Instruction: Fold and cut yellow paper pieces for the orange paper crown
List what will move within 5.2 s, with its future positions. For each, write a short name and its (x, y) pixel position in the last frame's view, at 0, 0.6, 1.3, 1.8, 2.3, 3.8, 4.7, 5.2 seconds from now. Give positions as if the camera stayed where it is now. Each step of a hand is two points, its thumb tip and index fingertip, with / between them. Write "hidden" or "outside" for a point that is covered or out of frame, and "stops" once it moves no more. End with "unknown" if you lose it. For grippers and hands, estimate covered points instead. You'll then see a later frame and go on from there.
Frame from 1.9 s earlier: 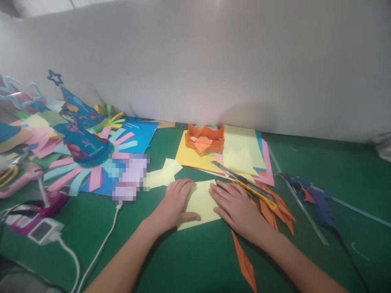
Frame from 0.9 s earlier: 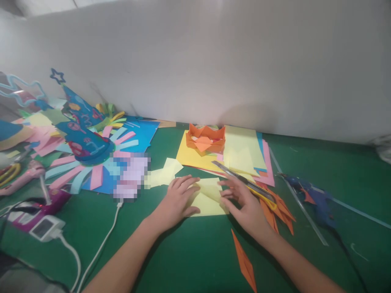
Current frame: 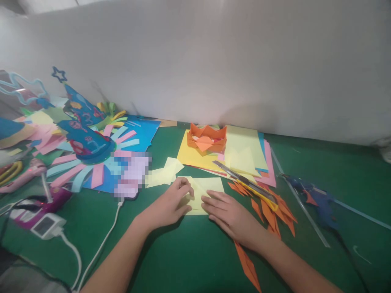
left hand: (188, 206)/(194, 199) (185, 202)/(197, 202) (190, 205)/(197, 206) (190, 205)/(195, 206) (190, 207)/(195, 206) (190, 205)/(195, 206) (194, 201)/(201, 198) (195, 200)/(202, 196)
right hand: (211, 215)/(201, 208) (213, 216)/(199, 209) (214, 216)/(200, 210) (213, 215)/(200, 209) (214, 216)/(200, 209) (214, 215)/(200, 209) (219, 205)/(209, 209) (228, 204)/(213, 207)

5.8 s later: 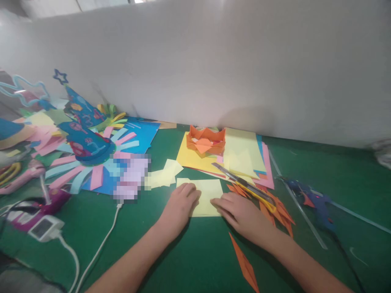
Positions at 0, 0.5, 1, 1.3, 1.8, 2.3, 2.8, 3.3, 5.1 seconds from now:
folded pale yellow paper: (203, 202) (202, 202) (206, 204) (209, 206) (195, 212) (207, 218) (208, 222) (207, 207) (221, 218)
left hand: (197, 199)/(201, 199) (196, 197)/(197, 183) (201, 199)/(207, 199) (208, 201)/(208, 206) (200, 181)/(196, 186) (199, 183)/(196, 188) (198, 182)/(195, 185) (199, 182)/(196, 183) (169, 223)/(159, 232)
right hand: (220, 206)/(213, 208) (218, 206)/(212, 206) (216, 206)/(218, 209) (217, 204)/(218, 210) (230, 188)/(227, 192) (207, 199)/(215, 208) (206, 201)/(215, 210) (211, 196)/(222, 205) (223, 180)/(221, 188)

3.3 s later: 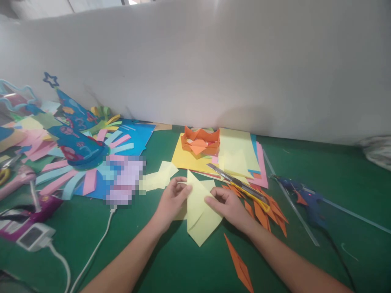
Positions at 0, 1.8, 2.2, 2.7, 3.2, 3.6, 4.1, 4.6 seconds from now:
folded pale yellow paper: (202, 209) (215, 219) (216, 217) (200, 189) (192, 210) (192, 214) (193, 211) (195, 202)
left hand: (193, 184)/(190, 185) (160, 227)/(152, 236) (207, 207)/(201, 202) (192, 185)/(190, 182) (182, 184)/(182, 177) (186, 198)/(196, 204) (188, 199)/(196, 206) (190, 201)/(188, 205)
right hand: (205, 198)/(216, 206) (217, 181)/(215, 189) (216, 181)/(218, 191) (205, 207)/(205, 189) (213, 209)/(197, 211) (214, 216)/(201, 218) (210, 211)/(204, 219) (203, 202)/(205, 202)

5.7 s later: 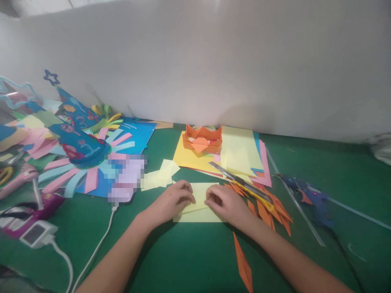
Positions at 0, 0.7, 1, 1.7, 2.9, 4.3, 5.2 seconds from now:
yellow utility knife: (242, 184) (242, 184) (242, 184) (242, 184) (242, 184) (230, 194) (239, 204)
left hand: (189, 199)/(194, 205) (189, 199)/(195, 205) (189, 198)/(194, 206) (189, 201)/(194, 207) (181, 213)/(194, 206) (191, 211)/(193, 202) (186, 197)/(192, 205)
right hand: (208, 200)/(211, 203) (195, 218)/(189, 217) (194, 226)/(186, 217) (200, 213)/(197, 216) (223, 216)/(221, 224) (240, 196)/(220, 191) (250, 207)/(220, 206)

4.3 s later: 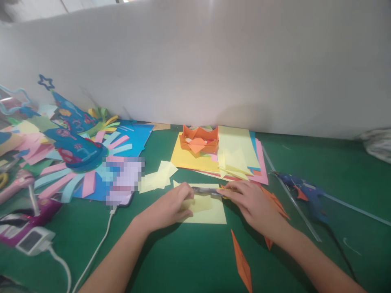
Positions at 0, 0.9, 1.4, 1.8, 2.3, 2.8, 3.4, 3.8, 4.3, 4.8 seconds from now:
yellow utility knife: (227, 193) (237, 203) (238, 207) (238, 216) (237, 197) (234, 198) (236, 200) (233, 205) (231, 210) (225, 210)
folded pale yellow paper: (199, 203) (197, 202) (197, 204) (198, 204) (200, 204) (198, 203) (195, 195) stops
left hand: (190, 211)/(191, 203) (184, 198)/(190, 206) (184, 198)/(191, 207) (185, 199)/(195, 200) (189, 212)/(193, 200) (190, 209)/(194, 204) (184, 195)/(188, 201) (181, 195)/(188, 200) (178, 197)/(190, 199) (173, 198)/(190, 200)
right hand: (238, 195)/(218, 191) (248, 205)/(218, 205) (251, 211)/(220, 208) (261, 221)/(226, 217) (254, 203)/(229, 195) (252, 205)/(225, 196) (246, 203)/(218, 200) (241, 208)/(213, 205) (240, 213)/(211, 206) (238, 214)/(208, 208)

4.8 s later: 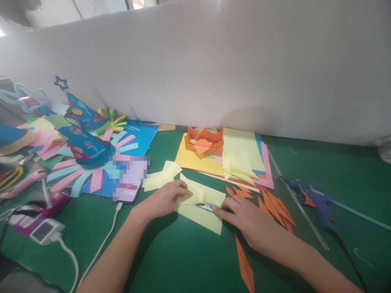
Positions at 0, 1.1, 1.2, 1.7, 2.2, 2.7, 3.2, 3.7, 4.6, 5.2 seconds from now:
yellow utility knife: (229, 212) (219, 214) (217, 214) (223, 209) (226, 192) (230, 195) stops
folded pale yellow paper: (199, 195) (199, 196) (199, 197) (200, 196) (194, 207) (206, 205) (232, 160) (234, 165) stops
pale yellow paper offcut strip: hidden hidden hidden hidden (198, 204) (200, 201) (170, 171) (168, 173) (161, 178) (161, 178)
left hand: (177, 198)/(194, 200) (177, 195)/(193, 197) (179, 195)/(193, 198) (188, 198)/(200, 190) (184, 193)/(196, 195) (203, 203)/(211, 205) (163, 171)/(165, 163) (165, 174)/(172, 167) (194, 199)/(198, 189) (192, 200)/(196, 186)
right hand: (242, 216)/(212, 209) (232, 219)/(204, 211) (231, 220)/(203, 211) (236, 211)/(216, 208) (224, 201)/(218, 200) (218, 205)/(215, 208) (248, 178)/(242, 171) (246, 176)/(240, 168) (237, 180)/(227, 174) (214, 210)/(207, 205)

